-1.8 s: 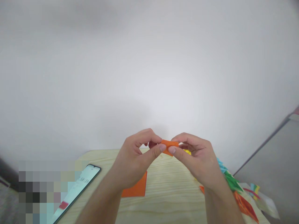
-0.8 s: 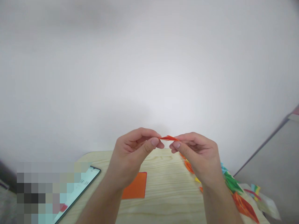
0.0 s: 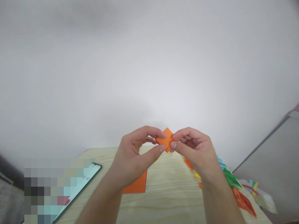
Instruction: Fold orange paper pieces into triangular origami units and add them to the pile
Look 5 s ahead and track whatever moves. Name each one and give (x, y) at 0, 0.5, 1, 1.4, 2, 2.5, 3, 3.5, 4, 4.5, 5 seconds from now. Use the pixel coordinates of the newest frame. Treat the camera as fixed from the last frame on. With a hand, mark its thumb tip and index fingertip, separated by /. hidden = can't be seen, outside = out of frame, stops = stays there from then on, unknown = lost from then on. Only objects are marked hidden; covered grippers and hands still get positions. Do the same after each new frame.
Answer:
folded orange origami unit: (167, 140) (162, 162) outside outside outside outside outside outside outside outside outside
left hand: (164, 146)/(164, 138) (158, 168)/(160, 160) outside outside outside outside outside outside outside outside outside
right hand: (171, 143)/(174, 139) (167, 168)/(167, 160) outside outside outside outside outside outside outside outside outside

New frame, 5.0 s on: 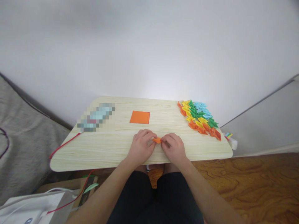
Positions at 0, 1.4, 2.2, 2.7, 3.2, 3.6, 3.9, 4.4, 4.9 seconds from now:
folded orange origami unit: (157, 141) (157, 141) (156, 141) (154, 140) (157, 91) (159, 72) (160, 72) (163, 73) (163, 73)
left hand: (154, 142)/(157, 138) (153, 141)/(151, 143) (150, 143)/(157, 137) (150, 141)/(154, 139) (157, 86)/(157, 94) (157, 63)/(155, 77) (159, 63)/(156, 76) (163, 67)/(163, 68) (163, 71)/(163, 74)
right hand: (163, 142)/(160, 142) (161, 142)/(163, 144) (163, 143)/(161, 141) (160, 140)/(158, 140) (163, 89)/(161, 90) (164, 70)/(165, 63) (163, 73)/(165, 63) (165, 71)/(166, 71) (165, 71)/(163, 75)

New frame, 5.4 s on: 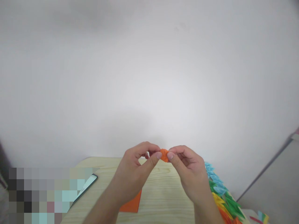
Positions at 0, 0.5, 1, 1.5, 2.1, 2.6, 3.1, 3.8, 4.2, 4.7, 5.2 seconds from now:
folded orange origami unit: (164, 155) (164, 161) (165, 152) (165, 166) (163, 165) (170, 154) (167, 155) (168, 158) (165, 157) (167, 156) (169, 155)
left hand: (161, 153)/(163, 155) (160, 160)/(165, 164) (157, 149)/(159, 149) (162, 159)/(166, 161) (163, 154)/(166, 154) (165, 155)/(165, 155) (165, 156)/(165, 158) (165, 158)/(164, 164) (163, 156)/(164, 160) stops
right hand: (169, 154)/(168, 155) (167, 159)/(164, 159) (172, 152)/(173, 153) (164, 162)/(162, 163) (162, 162)/(165, 170) (164, 159)/(163, 160) (172, 154)/(169, 155) (172, 158)/(169, 159) (170, 155)/(169, 159) (171, 157)/(170, 160) (171, 158)/(170, 160)

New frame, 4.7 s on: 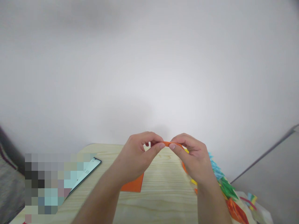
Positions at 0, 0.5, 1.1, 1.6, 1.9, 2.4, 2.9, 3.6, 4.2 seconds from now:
folded orange origami unit: (168, 144) (170, 143) (168, 141) (169, 142) (168, 140) (167, 139) (168, 138) (166, 140) (167, 140)
left hand: (165, 144)/(165, 148) (164, 143)/(164, 148) (161, 140)/(160, 144) (161, 140)/(158, 147) (159, 139)/(156, 146) (158, 138)/(155, 144) (159, 136)/(155, 143) (162, 141)/(165, 134) (162, 142)/(165, 141)
right hand: (171, 144)/(170, 148) (172, 145)/(170, 148) (174, 143)/(170, 146) (175, 142)/(172, 149) (176, 143)/(173, 151) (177, 143)/(174, 150) (176, 145)/(175, 138) (174, 143)/(172, 137) (171, 142)/(171, 134)

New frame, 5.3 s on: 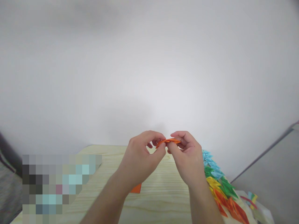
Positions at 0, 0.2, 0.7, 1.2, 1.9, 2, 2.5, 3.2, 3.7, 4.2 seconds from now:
folded orange origami unit: (168, 142) (168, 140) (168, 142) (166, 142) (165, 140) (165, 140) (166, 142) (164, 147) (172, 189) (190, 168)
left hand: (163, 144)/(167, 143) (163, 141)/(165, 141) (164, 141)/(165, 142) (164, 142)/(166, 141) (163, 141)/(165, 138) (163, 140)/(165, 138) (156, 136)/(156, 135) (155, 139)/(158, 139) (164, 152)/(163, 147) (133, 192)/(139, 177)
right hand: (169, 141)/(171, 137) (170, 141)/(172, 135) (169, 144)/(163, 142) (168, 145)/(163, 143) (168, 142)/(166, 141) (168, 142)/(166, 142) (170, 143)/(167, 143) (169, 147)/(167, 147) (176, 187)/(175, 190) (189, 165)/(191, 161)

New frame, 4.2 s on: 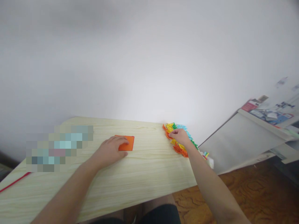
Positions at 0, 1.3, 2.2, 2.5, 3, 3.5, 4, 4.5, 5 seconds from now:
folded orange origami unit: (170, 135) (195, 156) (200, 158) stops
orange square paper sheet: (125, 143) (128, 145) (127, 147) (130, 149) (137, 158) (150, 167) (147, 174) (142, 176) (137, 175)
left hand: (125, 151)/(129, 142) (128, 149)/(127, 149) (124, 148)/(125, 148) (121, 147)/(121, 146) (122, 162)/(124, 159) (136, 180)/(141, 177) (139, 191)/(143, 190) (132, 193)/(138, 186) (131, 195)/(137, 186)
right hand: (170, 133)/(171, 131) (193, 158)/(194, 155) (175, 159)/(173, 160) (132, 172)/(131, 165) (146, 160)/(144, 153) (152, 176)/(150, 171) (151, 189)/(147, 188) (146, 176)/(143, 175) (142, 175)/(141, 176)

